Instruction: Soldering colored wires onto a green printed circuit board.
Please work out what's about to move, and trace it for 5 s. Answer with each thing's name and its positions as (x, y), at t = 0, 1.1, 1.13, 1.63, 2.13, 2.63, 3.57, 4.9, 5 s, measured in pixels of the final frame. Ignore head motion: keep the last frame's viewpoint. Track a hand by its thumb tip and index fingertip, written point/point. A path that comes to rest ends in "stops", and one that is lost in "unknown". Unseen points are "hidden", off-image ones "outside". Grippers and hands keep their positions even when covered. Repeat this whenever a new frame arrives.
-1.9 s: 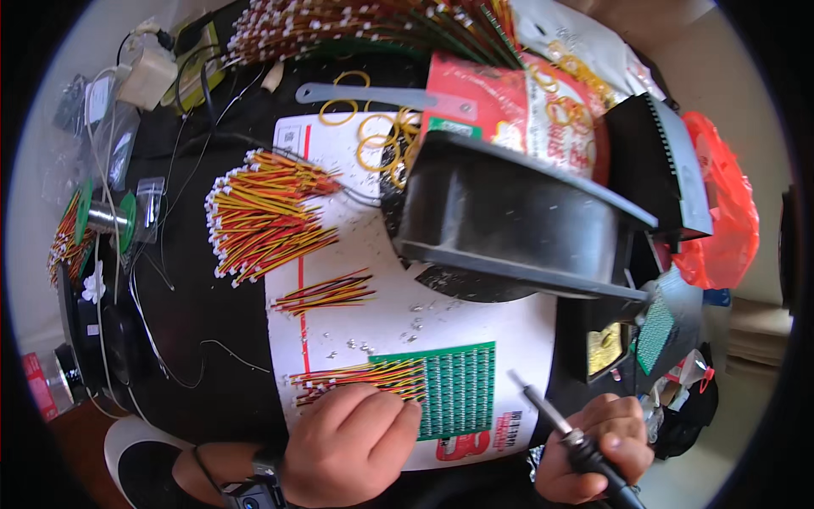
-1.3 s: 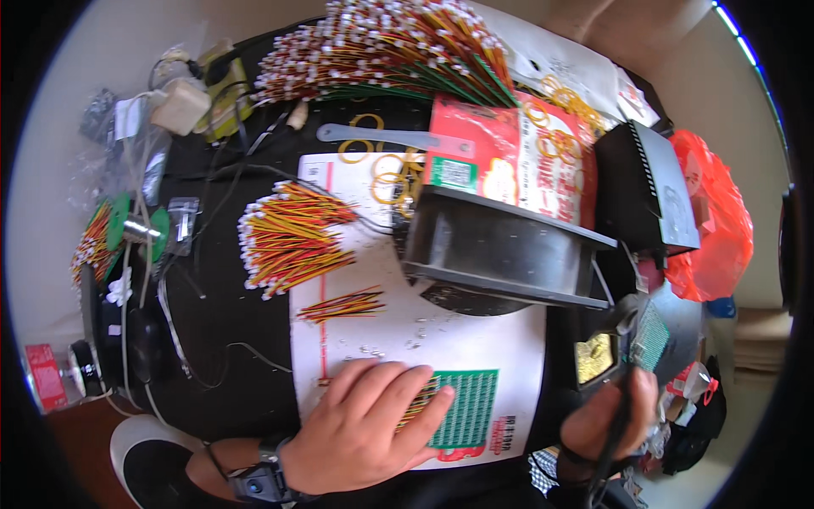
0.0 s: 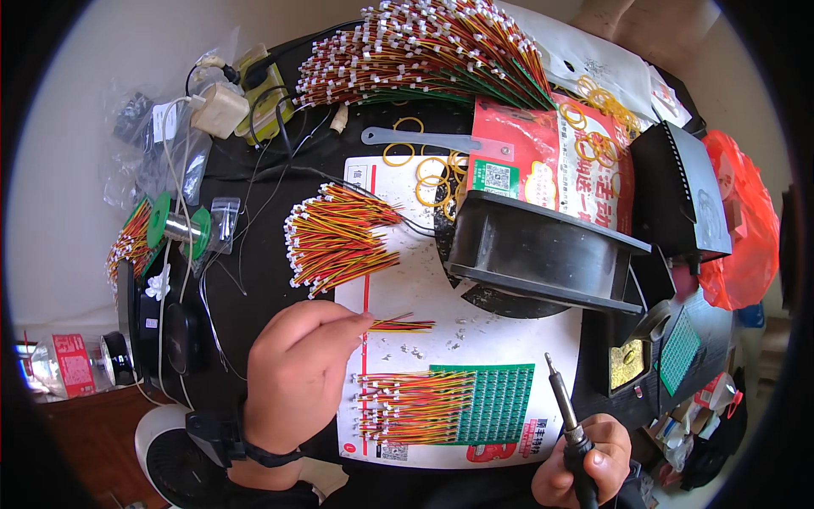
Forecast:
black soldering iron: (576, 443) (581, 450) (575, 456) (526, 458) (522, 462) (518, 458) (523, 462) (515, 456) (515, 455)
three-wire lead with white plug: (379, 321) (418, 418) (418, 418) hidden hidden hidden hidden (445, 412) (446, 412)
left hand: (347, 342)/(362, 323) (417, 415)/(425, 410) (418, 419)/(427, 412) (441, 431)/(459, 422) stops
right hand: (558, 469)/(597, 452) (577, 485)/(600, 426) (577, 489)/(597, 432) (525, 464)/(547, 451) (506, 471)/(539, 457) (515, 463)/(537, 451) (519, 474)/(543, 454) (513, 460)/(537, 447) (513, 461)/(537, 448)

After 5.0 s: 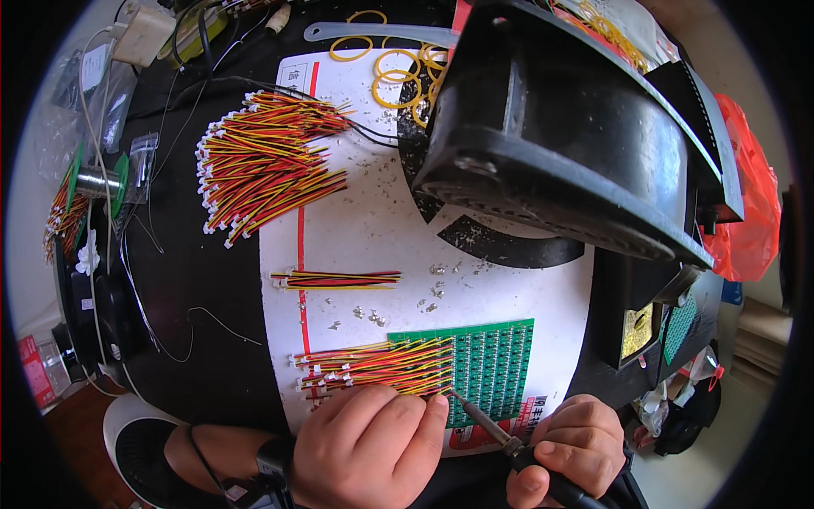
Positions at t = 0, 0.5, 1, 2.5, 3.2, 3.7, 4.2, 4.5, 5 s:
black soldering iron: (524, 458) (531, 458) (534, 463) (550, 464) (560, 454) (546, 454) (540, 459) (525, 457) (526, 460)
three-wire lead with white plug: hidden hidden hidden hidden (361, 368) (383, 429) (451, 423) (421, 399) (424, 398)
left hand: (423, 416)/(440, 404) (422, 413)/(438, 403) (424, 412)/(442, 401) (262, 306)/(267, 294) (345, 374)/(360, 368) (377, 412)/(405, 408) (423, 425)/(444, 416) (411, 421)/(430, 407) (415, 421)/(435, 404)
right hand: (521, 465)/(553, 448) (533, 465)/(560, 448) (529, 465)/(558, 450) (556, 465)/(578, 447) (561, 458)/(578, 436) (547, 457)/(562, 439) (533, 462)/(556, 445) (515, 469)/(545, 449) (525, 463)/(554, 451)

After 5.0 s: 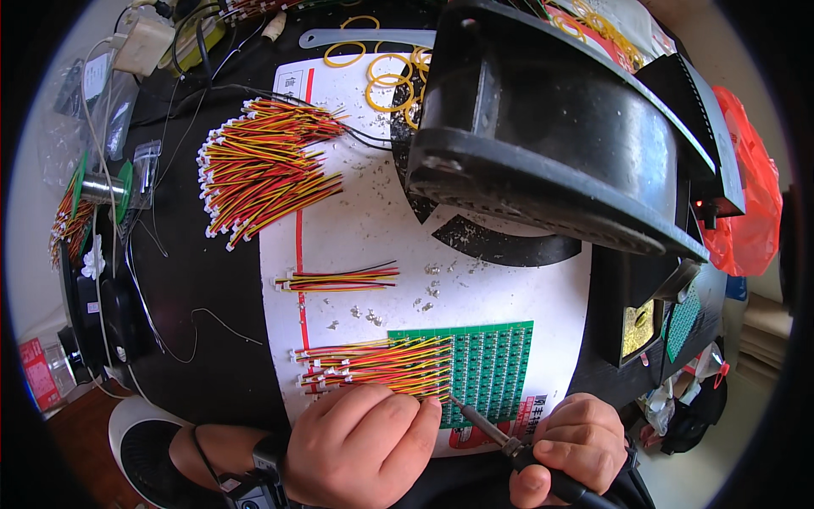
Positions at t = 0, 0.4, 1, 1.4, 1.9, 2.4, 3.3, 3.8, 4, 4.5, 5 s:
black soldering iron: (524, 458) (535, 463) (524, 459) (523, 458) (532, 464) (523, 460) (554, 466) (562, 465) (561, 469) (567, 462) (563, 451)
green circuit board with wires: (459, 374) (459, 374) (459, 374) (459, 374) (459, 374) (459, 374) (462, 380) (462, 357) stops
three-wire lead with white plug: hidden hidden hidden hidden hidden hidden hidden hidden hidden (276, 393) (357, 377)
left hand: (415, 420)/(435, 402) (417, 420)/(435, 406) (424, 416)/(435, 414) (423, 421)/(438, 414) (422, 422)/(437, 412) (419, 419)/(434, 410) (426, 423)/(433, 403) (291, 313)/(294, 294) (281, 301)/(285, 285) (241, 348)/(252, 338) (382, 406)/(387, 392)
right hand: (523, 462)/(552, 449) (537, 469)/(562, 452) (523, 465)/(552, 450) (523, 464)/(553, 450) (516, 471)/(550, 458) (526, 466)/(553, 454) (567, 480)/(582, 453) (580, 473)/(592, 449) (579, 477)/(590, 452) (567, 473)/(586, 448) (562, 458)/(582, 434)

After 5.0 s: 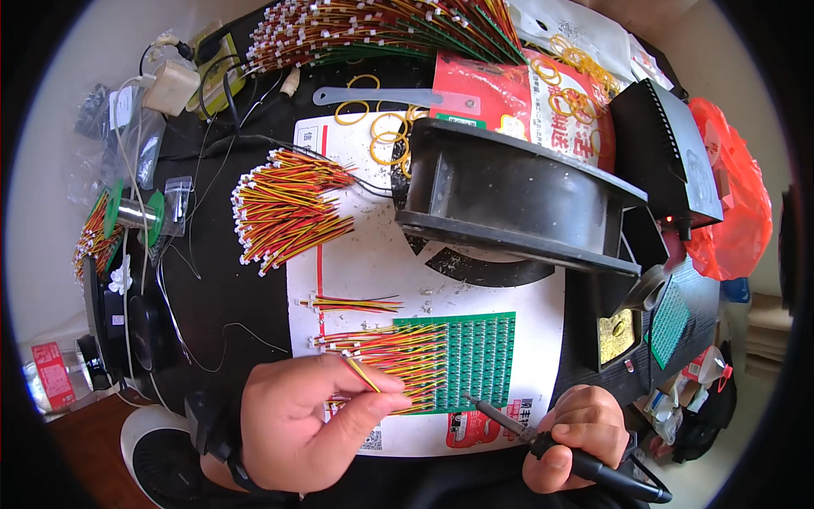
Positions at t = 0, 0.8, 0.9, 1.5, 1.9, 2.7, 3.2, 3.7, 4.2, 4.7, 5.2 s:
black soldering iron: (543, 444) (523, 443) (524, 443) (517, 447) (511, 439) (514, 444) (508, 440) (513, 441) (510, 442) (524, 443) (529, 446)
three-wire lead with white plug: (362, 375) (399, 386) (404, 387) (427, 393) (423, 389) (426, 398) (421, 395) (423, 394) (421, 394) (421, 390) hidden
left hand: (383, 399)/(386, 388) (415, 418)/(441, 403) (412, 416)/(439, 401) (418, 413)/(432, 396) (415, 418)/(431, 392) (420, 418)/(435, 403) (416, 414)/(431, 402) (417, 414)/(433, 401) (420, 412)/(431, 398) (421, 411)/(429, 398) (305, 326)/(310, 302)
right hand: (541, 449)/(561, 429) (516, 449)/(540, 433) (518, 448)/(540, 433) (498, 456)/(531, 435) (492, 452)/(525, 431) (512, 447)/(539, 431) (506, 446)/(531, 431) (515, 444)/(539, 432) (509, 447)/(534, 431) (527, 455)/(548, 433) (538, 448)/(552, 431)

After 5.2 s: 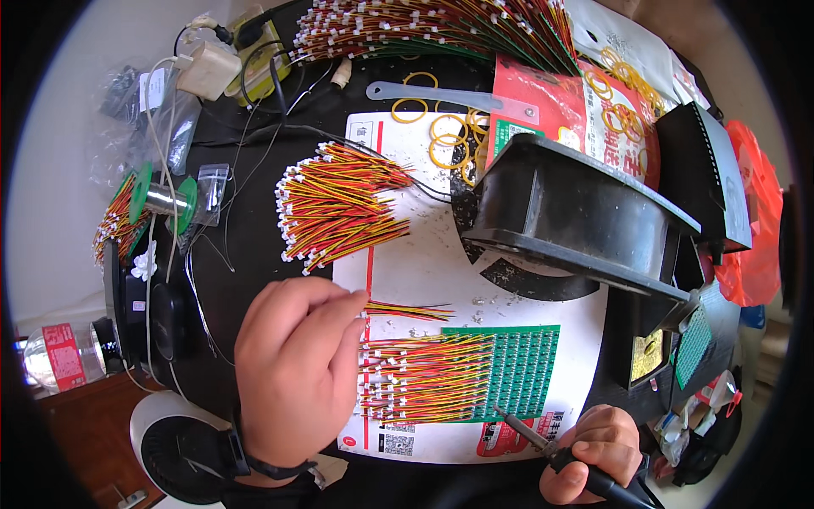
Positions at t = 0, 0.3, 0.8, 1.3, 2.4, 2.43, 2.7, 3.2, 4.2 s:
black soldering iron: (562, 459) (560, 462) (560, 463) (558, 459) (548, 460) (546, 459) (547, 462) (551, 461) (542, 456)
three-wire lead with white plug: hidden (386, 302) (452, 441) (450, 449) (460, 407) (460, 407) (463, 408) (457, 407) (456, 411)
left hand: (346, 330)/(355, 307) (337, 320)/(342, 310) (412, 400)/(424, 400) (433, 425)/(451, 426) (452, 426)/(469, 415) (450, 427)/(468, 415) (447, 431)/(469, 414) (446, 431)/(468, 414) (453, 428)/(466, 421)
right hand: (570, 462)/(585, 446) (570, 464)/(586, 448) (558, 464)/(575, 450) (553, 464)/(572, 449) (537, 467)/(562, 451) (536, 467)/(561, 451) (535, 468)/(565, 448) (550, 466)/(572, 452) (542, 461)/(566, 450)

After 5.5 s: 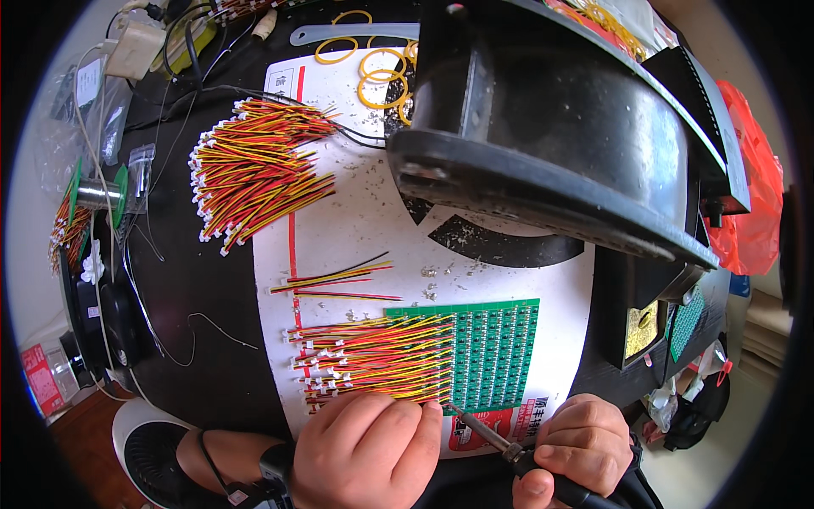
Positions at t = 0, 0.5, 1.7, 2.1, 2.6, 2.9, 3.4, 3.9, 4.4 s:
black soldering iron: (525, 462) (543, 463) (548, 457) (548, 457) (534, 456) (533, 461) (530, 466) stops
three-wire lead with white plug: hidden hidden (424, 437) (420, 445) (446, 454) (426, 419) (424, 412) (418, 406) (417, 405)
left hand: (419, 420)/(430, 410) (423, 421)/(432, 413) (363, 417)/(384, 411) (383, 421)/(406, 419) (408, 438)/(431, 432) (418, 439)/(427, 431) (419, 422)/(433, 416) (413, 423)/(430, 413) (410, 424)/(430, 412)
right hand: (524, 465)/(549, 452) (556, 473)/(573, 451) (549, 467)/(565, 449) (548, 466)/(568, 442) (531, 465)/(550, 444) (538, 466)/(562, 449) (535, 466)/(554, 452) (522, 465)/(549, 451) (529, 467)/(552, 453)

